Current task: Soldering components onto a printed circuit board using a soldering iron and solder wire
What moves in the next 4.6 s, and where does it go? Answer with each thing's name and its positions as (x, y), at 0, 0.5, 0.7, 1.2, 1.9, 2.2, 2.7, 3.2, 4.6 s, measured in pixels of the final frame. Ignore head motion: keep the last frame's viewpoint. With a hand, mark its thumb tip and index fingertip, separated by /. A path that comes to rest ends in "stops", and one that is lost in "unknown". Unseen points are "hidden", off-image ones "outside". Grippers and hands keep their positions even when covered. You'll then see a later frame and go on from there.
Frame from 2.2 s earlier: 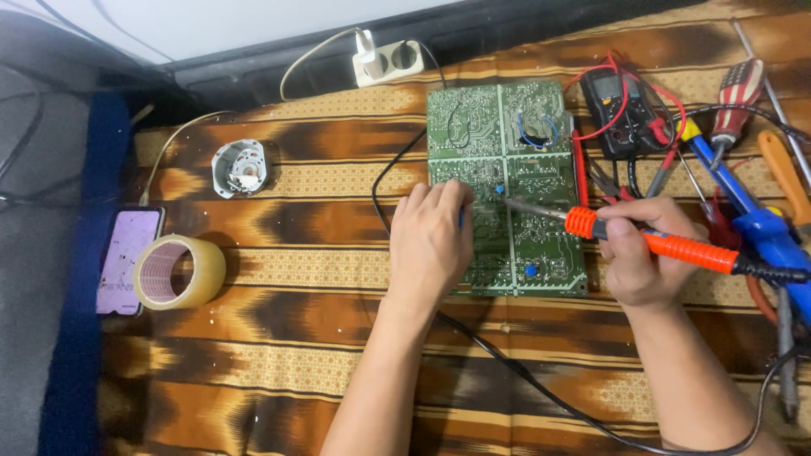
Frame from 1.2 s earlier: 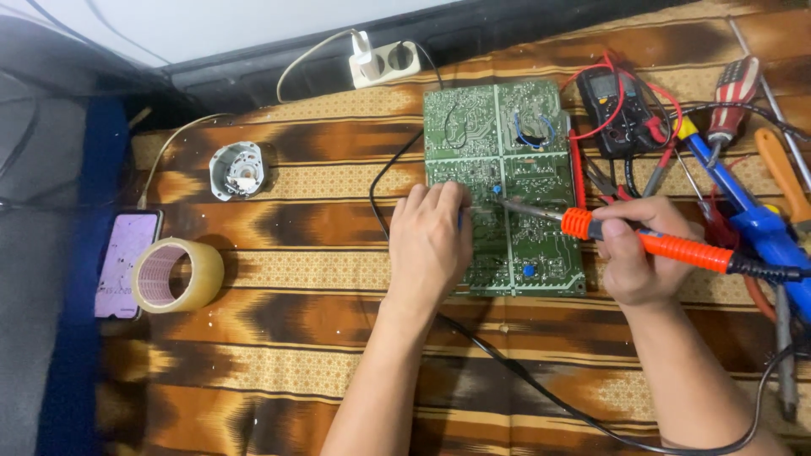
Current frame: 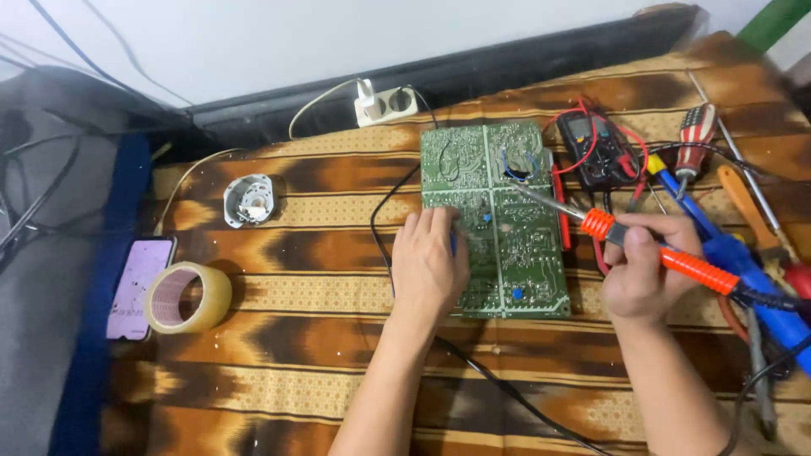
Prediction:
orange soldering iron: (629, 238) (642, 226) (642, 224) (643, 221) (655, 221) (640, 216) (259, 252) (251, 241) (251, 241)
red utility knife: (561, 208) (561, 208) (561, 208) (561, 208) (561, 208) (561, 208) (561, 208) (561, 208) (563, 227)
left hand: (461, 230)/(456, 222) (482, 210)/(487, 213) (487, 209)/(494, 211) (485, 199)/(478, 221) (486, 213)/(475, 216) (472, 212)/(460, 211) (243, 340)/(244, 337) (234, 333)/(226, 337) (484, 237)/(466, 226)
right hand: (638, 233)/(628, 223) (651, 217)/(640, 212) (652, 213)/(640, 208) (653, 213)/(642, 208) (668, 211)/(653, 209) (654, 216)/(639, 200) (260, 266)/(245, 252) (440, 211)/(424, 205) (555, 214)/(574, 200)

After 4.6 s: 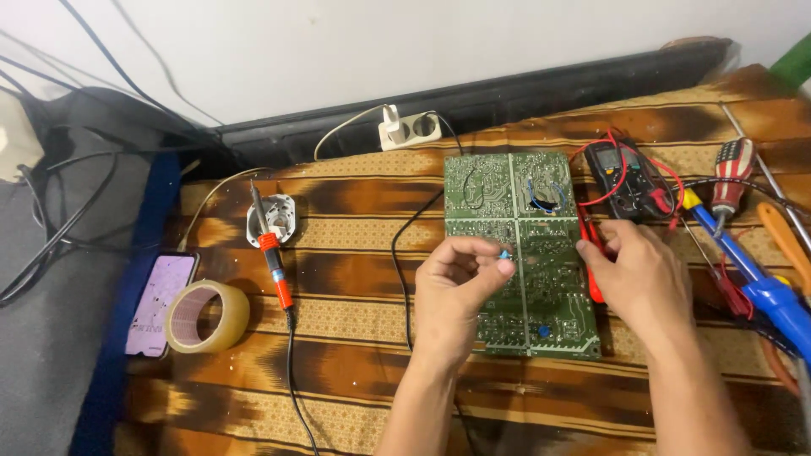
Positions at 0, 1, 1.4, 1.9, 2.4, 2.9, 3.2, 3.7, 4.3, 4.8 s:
small blue electronic component: (504, 255) (506, 253) (506, 252) (511, 250) (515, 248) (520, 252) (522, 254) (519, 263) (524, 261) (529, 259)
red utility knife: (590, 257) (578, 278) (546, 280) (606, 257) (569, 282) (559, 279) (560, 279) (559, 280) (698, 252) (593, 277)
left hand: (513, 267)/(494, 255) (497, 251)/(492, 246) (508, 256)/(490, 241) (511, 257)/(495, 250) (516, 258)/(515, 242) (521, 257)/(515, 245) (522, 259)/(523, 251) (518, 265)/(524, 273) (504, 274)/(503, 284) (529, 263)/(531, 257)
right hand: (583, 243)/(602, 230) (558, 273)/(559, 246) (534, 274)/(528, 254) (586, 245)/(588, 233) (547, 269)/(545, 247) (537, 264)/(530, 243) (543, 264)/(533, 245) (539, 271)/(528, 259) (683, 226)/(676, 217) (552, 268)/(551, 266)

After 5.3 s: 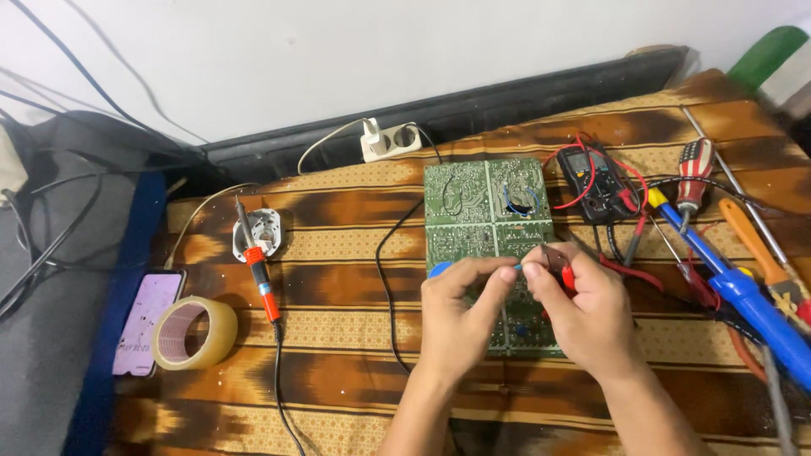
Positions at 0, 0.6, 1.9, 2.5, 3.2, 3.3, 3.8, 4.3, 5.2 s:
small blue electronic component: (518, 267) (502, 264) (495, 268) (491, 267) (497, 263) (494, 264) (482, 270) (495, 268) hidden
red utility knife: (568, 276) hidden (594, 261) (544, 287) (527, 286) (541, 281) (613, 255) (550, 291) (545, 302)
left hand: (511, 270)/(519, 268) (497, 265)/(499, 270) (493, 273)/(496, 270) (501, 276)/(484, 261) (501, 272)/(487, 259) (497, 272)/(485, 260) (485, 276)/(471, 268) (496, 274)/(487, 263) (498, 273)/(502, 277)
right hand: (532, 268)/(527, 273) (520, 276)/(517, 258) (582, 248)/(580, 234) (527, 277)/(523, 263) (510, 272)/(505, 256) (509, 273)/(499, 258) (597, 232)/(592, 222) (520, 276)/(512, 250) (504, 282)/(507, 272)

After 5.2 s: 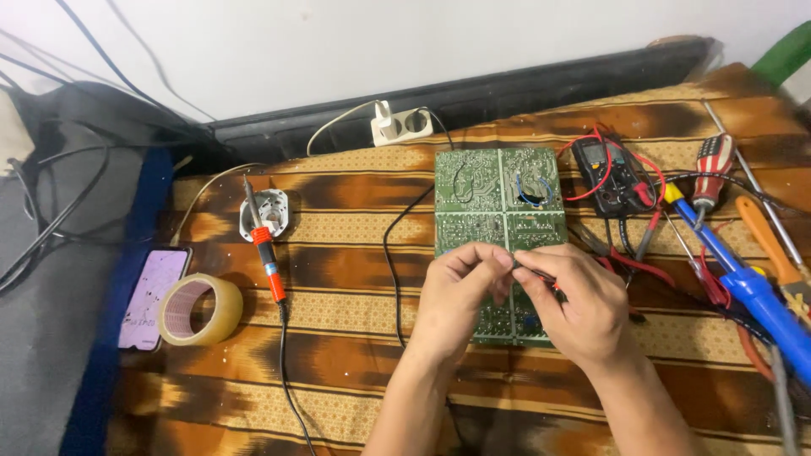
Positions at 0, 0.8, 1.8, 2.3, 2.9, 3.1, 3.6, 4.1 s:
red utility knife: (555, 289) (557, 282) hidden hidden (585, 258) (562, 264) hidden hidden
left hand: (508, 260)/(511, 263) (507, 256)/(510, 260) (507, 252)/(509, 252) (513, 250)/(513, 250) (500, 245)/(499, 247) (511, 253)/(502, 248) (517, 260)/(506, 249) (511, 255)/(495, 245)
right hand: (514, 268)/(518, 258) (519, 265)/(519, 252) (538, 272)/(530, 256) (537, 259)/(533, 247) (577, 243)/(574, 228) (552, 252)/(548, 237) (535, 263)/(529, 242) (530, 261)/(525, 245)

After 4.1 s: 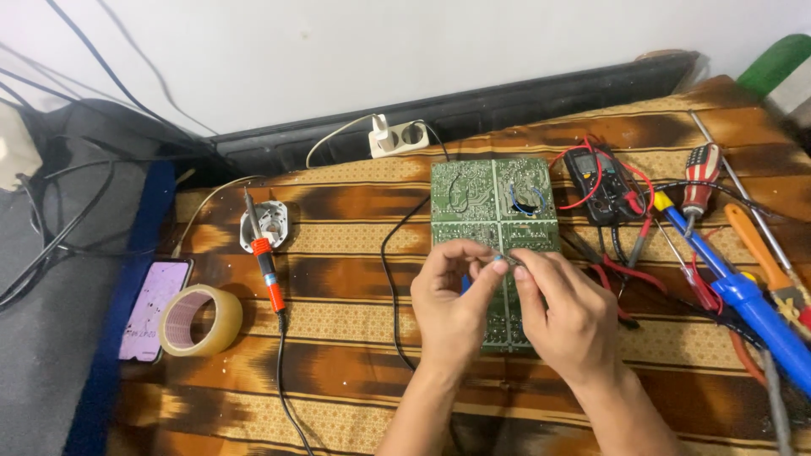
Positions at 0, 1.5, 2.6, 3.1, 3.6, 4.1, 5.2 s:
orange soldering iron: (266, 263) (266, 263) (266, 263) (266, 263) (262, 261) (264, 271) (560, 274)
round metal soldering iron rest: (264, 225) (264, 225) (264, 225) (264, 225) (264, 225) (264, 225) (279, 253)
left hand: (504, 263)/(488, 253) (502, 262)/(486, 243) (501, 260)/(503, 243) (493, 265)/(496, 268) (283, 254)/(289, 258) (277, 278)/(273, 278) (287, 273)/(289, 274)
right hand: (523, 268)/(518, 253) (541, 257)/(534, 237) (508, 269)/(511, 252) (497, 281)/(501, 270) (486, 283)/(483, 272) (483, 278)/(475, 270) (520, 274)/(524, 246)

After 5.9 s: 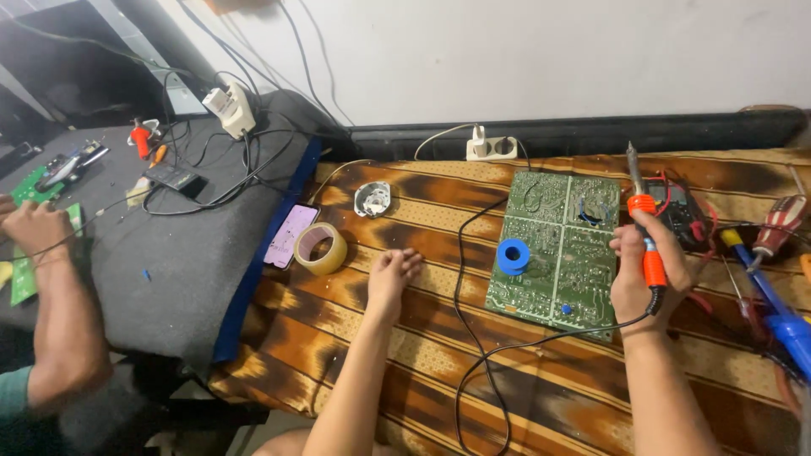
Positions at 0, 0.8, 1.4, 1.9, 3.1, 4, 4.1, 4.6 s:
blue solder wire spool: (512, 256) (512, 256) (512, 256) (512, 256) (512, 256) (512, 256) (512, 256) (530, 225)
left hand: (398, 252)/(403, 256) (399, 242)/(399, 240) (442, 266)/(440, 269) (421, 221)/(423, 223) (424, 198)/(427, 178) (434, 257)/(437, 254) (453, 247)/(458, 246) (529, 189)/(529, 187)

